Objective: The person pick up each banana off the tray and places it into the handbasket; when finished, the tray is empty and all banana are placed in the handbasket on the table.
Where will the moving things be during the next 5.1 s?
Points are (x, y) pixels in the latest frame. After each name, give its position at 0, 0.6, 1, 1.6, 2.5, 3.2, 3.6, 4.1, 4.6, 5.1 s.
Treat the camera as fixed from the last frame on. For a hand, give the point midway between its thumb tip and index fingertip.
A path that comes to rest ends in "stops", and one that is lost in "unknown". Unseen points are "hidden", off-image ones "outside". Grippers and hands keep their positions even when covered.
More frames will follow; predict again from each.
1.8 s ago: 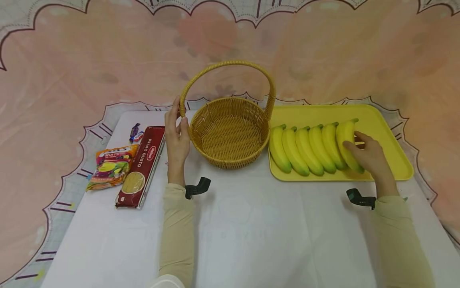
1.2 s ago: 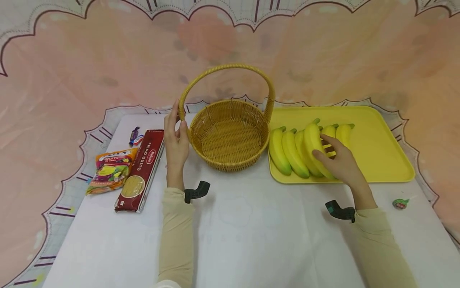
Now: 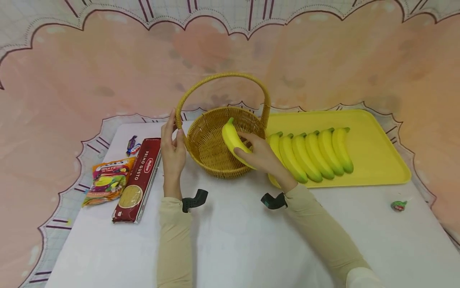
yellow banana: (234, 143) (208, 149) (205, 153) stops
yellow banana: (341, 150) (341, 150) (341, 150) (341, 150) (341, 148) (339, 144) (327, 148) (300, 151) (273, 150) (245, 142)
right hand: (230, 141) (204, 149) (209, 145) (270, 132) (338, 136) (337, 137) (327, 140) (299, 150) (271, 152) (244, 143)

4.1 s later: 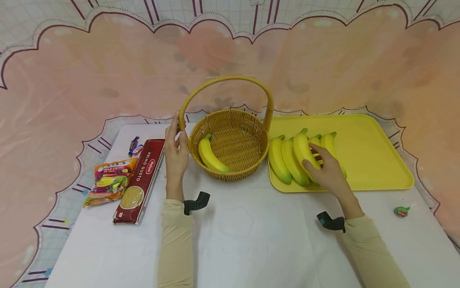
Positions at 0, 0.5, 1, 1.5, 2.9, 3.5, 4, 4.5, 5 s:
yellow banana: (303, 154) (276, 153) (249, 144) (229, 138) (224, 153) stops
yellow banana: (331, 150) (331, 150) (331, 150) (331, 150) (331, 150) (329, 153) (331, 155) (330, 151) (315, 151)
right hand: (302, 153) (274, 155) (247, 146) (225, 138) (260, 137) (321, 140) (327, 146) (327, 142) (313, 141)

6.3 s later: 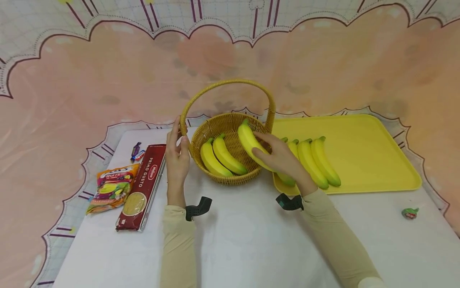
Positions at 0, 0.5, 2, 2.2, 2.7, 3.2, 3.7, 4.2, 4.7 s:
yellow banana: (251, 144) (236, 141) (237, 151) stops
yellow banana: (323, 162) (323, 162) (323, 162) (315, 155) (320, 162) (312, 161) (288, 160) (255, 155) (224, 151)
right hand: (248, 141) (231, 136) (288, 138) (306, 143) (315, 152) (310, 149) (286, 152) (252, 149) (219, 143)

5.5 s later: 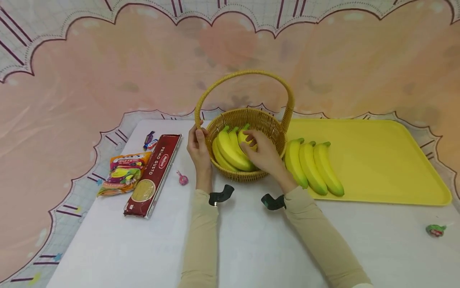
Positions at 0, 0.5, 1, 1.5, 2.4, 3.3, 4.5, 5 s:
yellow banana: (326, 168) (326, 165) (325, 163) (324, 166) (286, 158) (246, 143) (233, 149) (233, 149)
right hand: (237, 139) (306, 140) (320, 158) (321, 160) (285, 158) (244, 137) (245, 137) (294, 147)

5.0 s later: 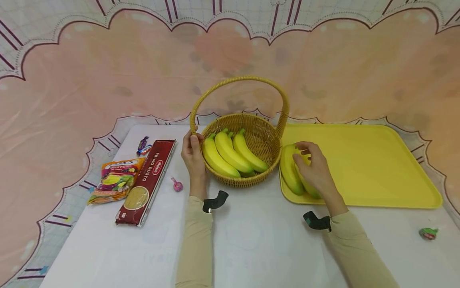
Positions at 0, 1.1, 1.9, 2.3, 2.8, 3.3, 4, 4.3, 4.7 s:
yellow banana: (306, 172) (294, 161) (250, 138) (240, 142) (240, 144) (243, 147) stops
yellow banana: (290, 170) (290, 170) (290, 170) (290, 170) (290, 170) (290, 170) (291, 168) (294, 163) (293, 153)
right hand: (290, 150) (291, 160) (246, 139) (235, 140) (237, 139) (276, 139) (286, 163) (295, 163) (299, 160)

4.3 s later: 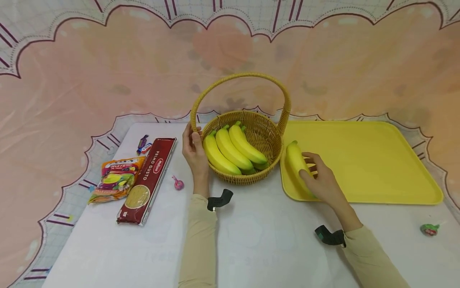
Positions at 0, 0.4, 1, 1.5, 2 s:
yellow banana: (298, 165) (298, 156) (272, 139) (255, 131) (253, 137)
right hand: (296, 161) (300, 158) (271, 135) (254, 126) (250, 132)

